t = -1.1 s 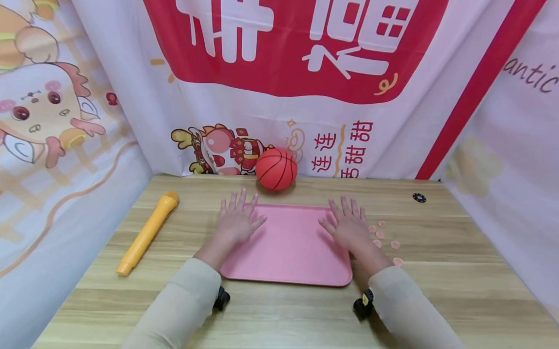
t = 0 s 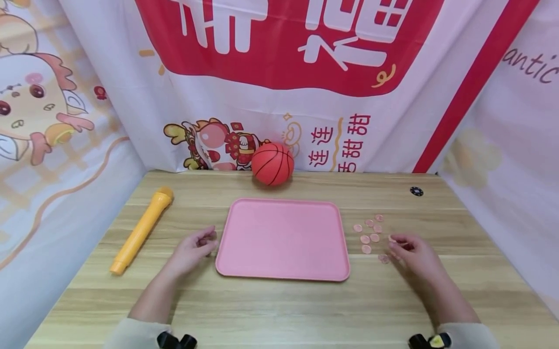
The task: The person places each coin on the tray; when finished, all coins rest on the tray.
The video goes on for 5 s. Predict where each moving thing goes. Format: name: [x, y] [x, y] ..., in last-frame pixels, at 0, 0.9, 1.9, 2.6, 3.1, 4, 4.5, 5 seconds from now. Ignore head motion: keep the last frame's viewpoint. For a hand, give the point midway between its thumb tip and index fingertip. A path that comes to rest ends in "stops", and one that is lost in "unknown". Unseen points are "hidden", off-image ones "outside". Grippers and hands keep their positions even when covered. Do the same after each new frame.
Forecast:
small pink coin: hidden [394, 253] [304, 218] [265, 220] [260, 222] stops
right hand: [383, 239] [384, 250] [300, 218] [260, 219] [254, 220] [278, 216] [324, 223] [361, 233]

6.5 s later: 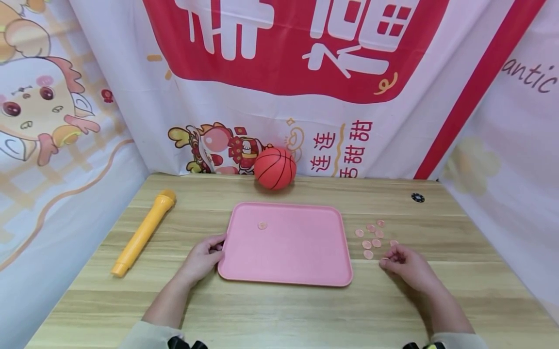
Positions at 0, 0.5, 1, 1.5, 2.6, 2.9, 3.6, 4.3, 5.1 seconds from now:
small pink coin: [383, 261] [358, 241] [325, 228] [294, 221] [273, 226] stops
right hand: [376, 260] [351, 239] [320, 228] [289, 221] [267, 224] [268, 225] [287, 219] [340, 220] [385, 236]

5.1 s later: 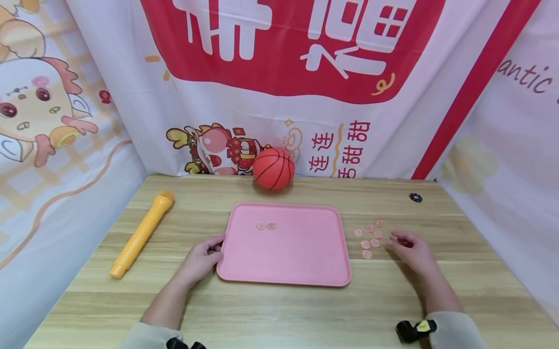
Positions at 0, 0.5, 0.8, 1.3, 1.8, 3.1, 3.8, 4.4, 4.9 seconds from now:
small pink coin: [392, 242] [392, 243] [392, 242] [392, 239] [361, 225] [285, 223] stops
right hand: [383, 235] [386, 239] [387, 241] [385, 238] [353, 223] [278, 224] [276, 226] [282, 222] [319, 224]

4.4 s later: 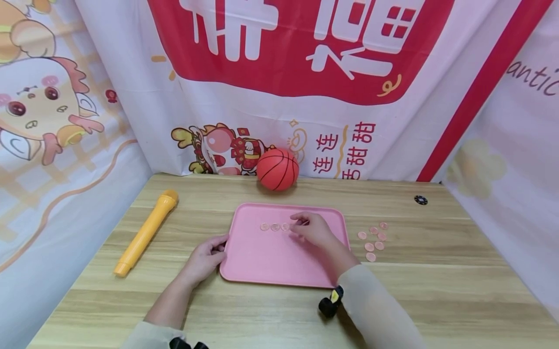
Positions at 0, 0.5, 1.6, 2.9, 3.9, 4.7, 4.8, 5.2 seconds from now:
small pink coin: [370, 257] hidden [370, 256] [367, 255] [323, 223] [297, 224] stops
right hand: [286, 223] [323, 226] [364, 251] [361, 252] [318, 223] [292, 224] stops

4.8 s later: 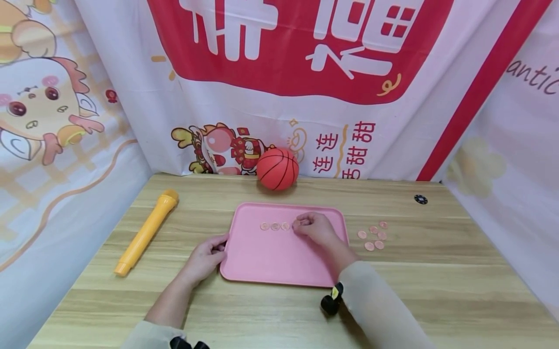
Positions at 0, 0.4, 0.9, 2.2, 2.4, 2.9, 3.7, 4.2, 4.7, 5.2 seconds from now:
small pink coin: [379, 244] [379, 244] [379, 244] [379, 244] [379, 244] [379, 244] [379, 245] [381, 243] [364, 232] [333, 224]
right hand: [291, 224] [291, 225] [291, 226] [354, 228] [363, 230] [370, 238] [373, 244] [374, 242] [357, 230] [328, 223]

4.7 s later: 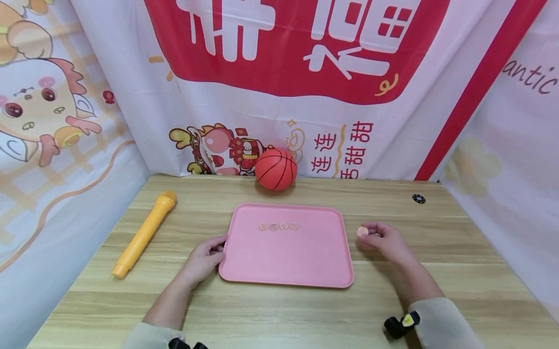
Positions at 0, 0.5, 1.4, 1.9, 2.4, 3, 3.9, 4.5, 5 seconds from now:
small pink coin: [362, 232] [331, 224] [305, 226] stops
right hand: [355, 229] [326, 223] [300, 225] [300, 226] [300, 225] [327, 216] [375, 216] [377, 222] [377, 224]

